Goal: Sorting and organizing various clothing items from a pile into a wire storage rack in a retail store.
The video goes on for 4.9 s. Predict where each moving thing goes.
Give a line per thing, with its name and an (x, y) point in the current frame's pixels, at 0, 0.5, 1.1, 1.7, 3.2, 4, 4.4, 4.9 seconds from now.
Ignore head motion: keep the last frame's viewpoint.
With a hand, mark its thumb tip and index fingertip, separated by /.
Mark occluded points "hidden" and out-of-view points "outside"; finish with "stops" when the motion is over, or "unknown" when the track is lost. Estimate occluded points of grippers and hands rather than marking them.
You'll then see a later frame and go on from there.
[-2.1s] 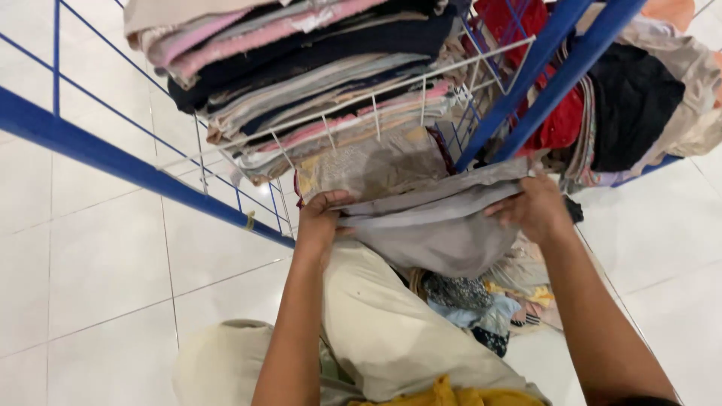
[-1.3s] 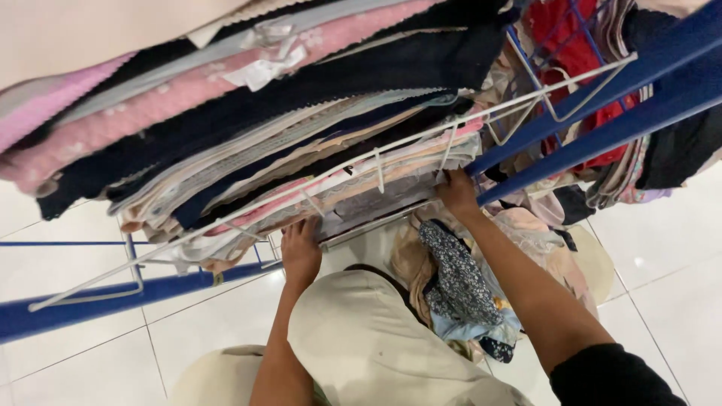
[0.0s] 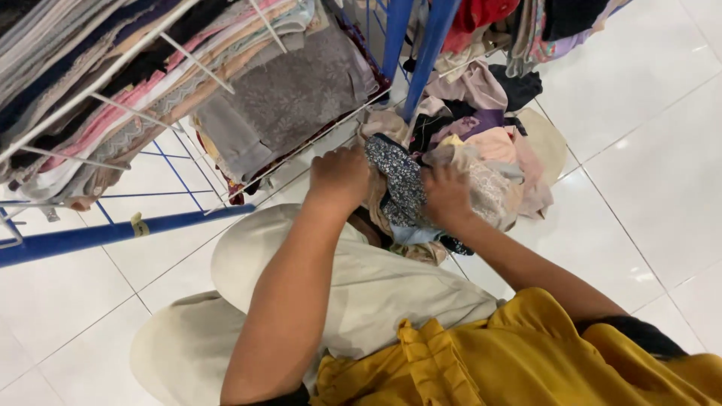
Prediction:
navy floral garment: (400, 183) (435, 182) (512, 238) stops
beige underwear: (376, 203) (376, 203) hidden hidden (426, 186) (457, 222) (456, 221) (492, 216)
left hand: (360, 167)/(357, 160) (349, 163)/(349, 151) (361, 165)/(355, 146) (379, 163)/(372, 150) (368, 169)/(361, 159) (360, 171)/(359, 167) (381, 193)/(380, 185) (376, 190)/(374, 183)
right hand: (426, 208)/(428, 174) (475, 157)/(474, 151) (392, 204)/(389, 194) (394, 208)/(394, 179) (525, 199)/(529, 195) (490, 177)/(496, 171) (477, 212)/(487, 205) (520, 180)/(507, 178)

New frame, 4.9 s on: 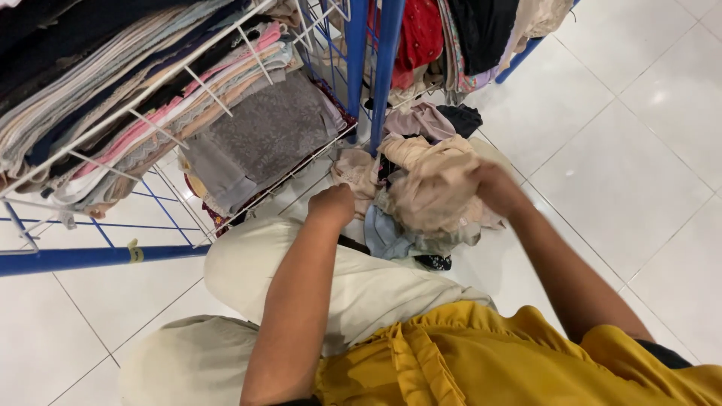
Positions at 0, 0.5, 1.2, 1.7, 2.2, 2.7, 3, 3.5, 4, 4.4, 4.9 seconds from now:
light peach underwear: (420, 149) (428, 156) (435, 162) (500, 104) (414, 125) (432, 146) (455, 143) (474, 132) (424, 149) (371, 168) (369, 140)
beige underwear: (434, 189) (400, 186) (384, 230) stops
left hand: (346, 203)/(344, 198) (343, 202)/(339, 197) (344, 202)/(341, 196) (349, 204)/(344, 193) (398, 190)/(396, 168) (325, 156)/(322, 148) (335, 157)/(335, 147) (374, 184)/(378, 173) (348, 167)/(352, 160) (352, 164)/(358, 153) (388, 184)/(376, 159)
right hand: (468, 176)/(458, 177) (423, 146)/(419, 141) (474, 166)/(479, 158) (552, 66)/(559, 55) (499, 40)/(507, 47) (545, 63)/(568, 74) (573, 60)/(594, 72) (564, 31)/(583, 44) (502, 93)/(516, 78) (386, 180)/(389, 158) (402, 112)/(382, 115)

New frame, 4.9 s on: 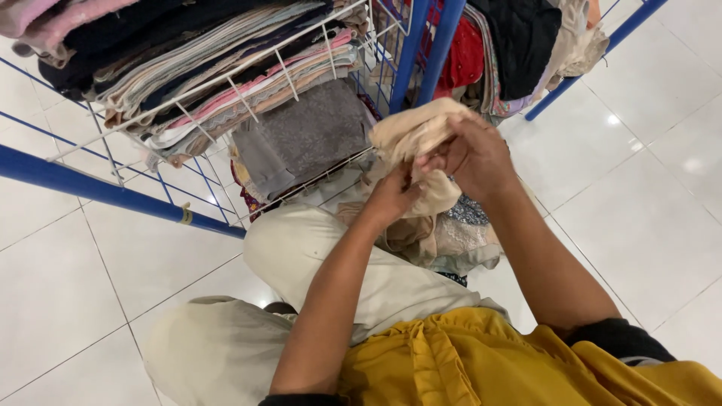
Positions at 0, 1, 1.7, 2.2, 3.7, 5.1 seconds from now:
light peach underwear: (420, 141) (396, 190) (325, 157) hidden (296, 122) (296, 122)
beige underwear: (406, 235) (406, 235) (406, 235) (406, 235) (398, 199) (427, 190)
left hand: (423, 187)/(415, 163) (319, 193)/(309, 191) (235, 191)/(228, 162) (271, 176)/(267, 170) (241, 178)/(246, 171) (425, 174)/(431, 170)
right hand: (455, 120)/(436, 120) (507, 114)/(493, 114) (415, 116)/(383, 103) (405, 62)/(391, 61) (395, 222)/(388, 200) (433, 195)/(440, 161)

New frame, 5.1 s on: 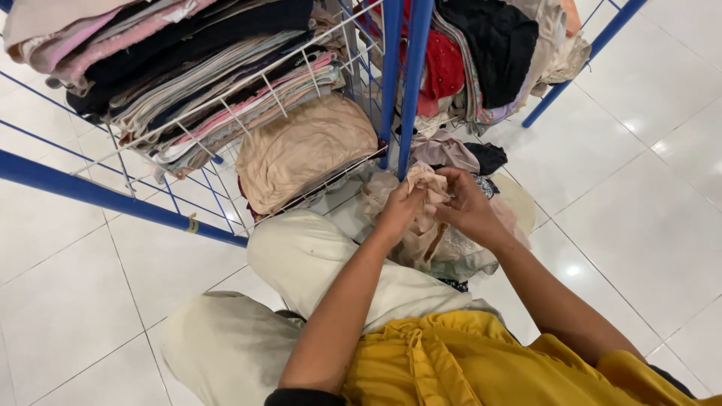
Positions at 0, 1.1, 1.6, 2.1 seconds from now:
beige underwear: (426, 201) (425, 200) (423, 189) (438, 164)
left hand: (425, 186)/(431, 182) (424, 184)/(427, 170) (368, 157)/(370, 152) (346, 159)/(344, 160)
right hand: (433, 205)/(438, 174) (424, 204)/(425, 183) (489, 188)/(489, 177) (545, 161)/(544, 151)

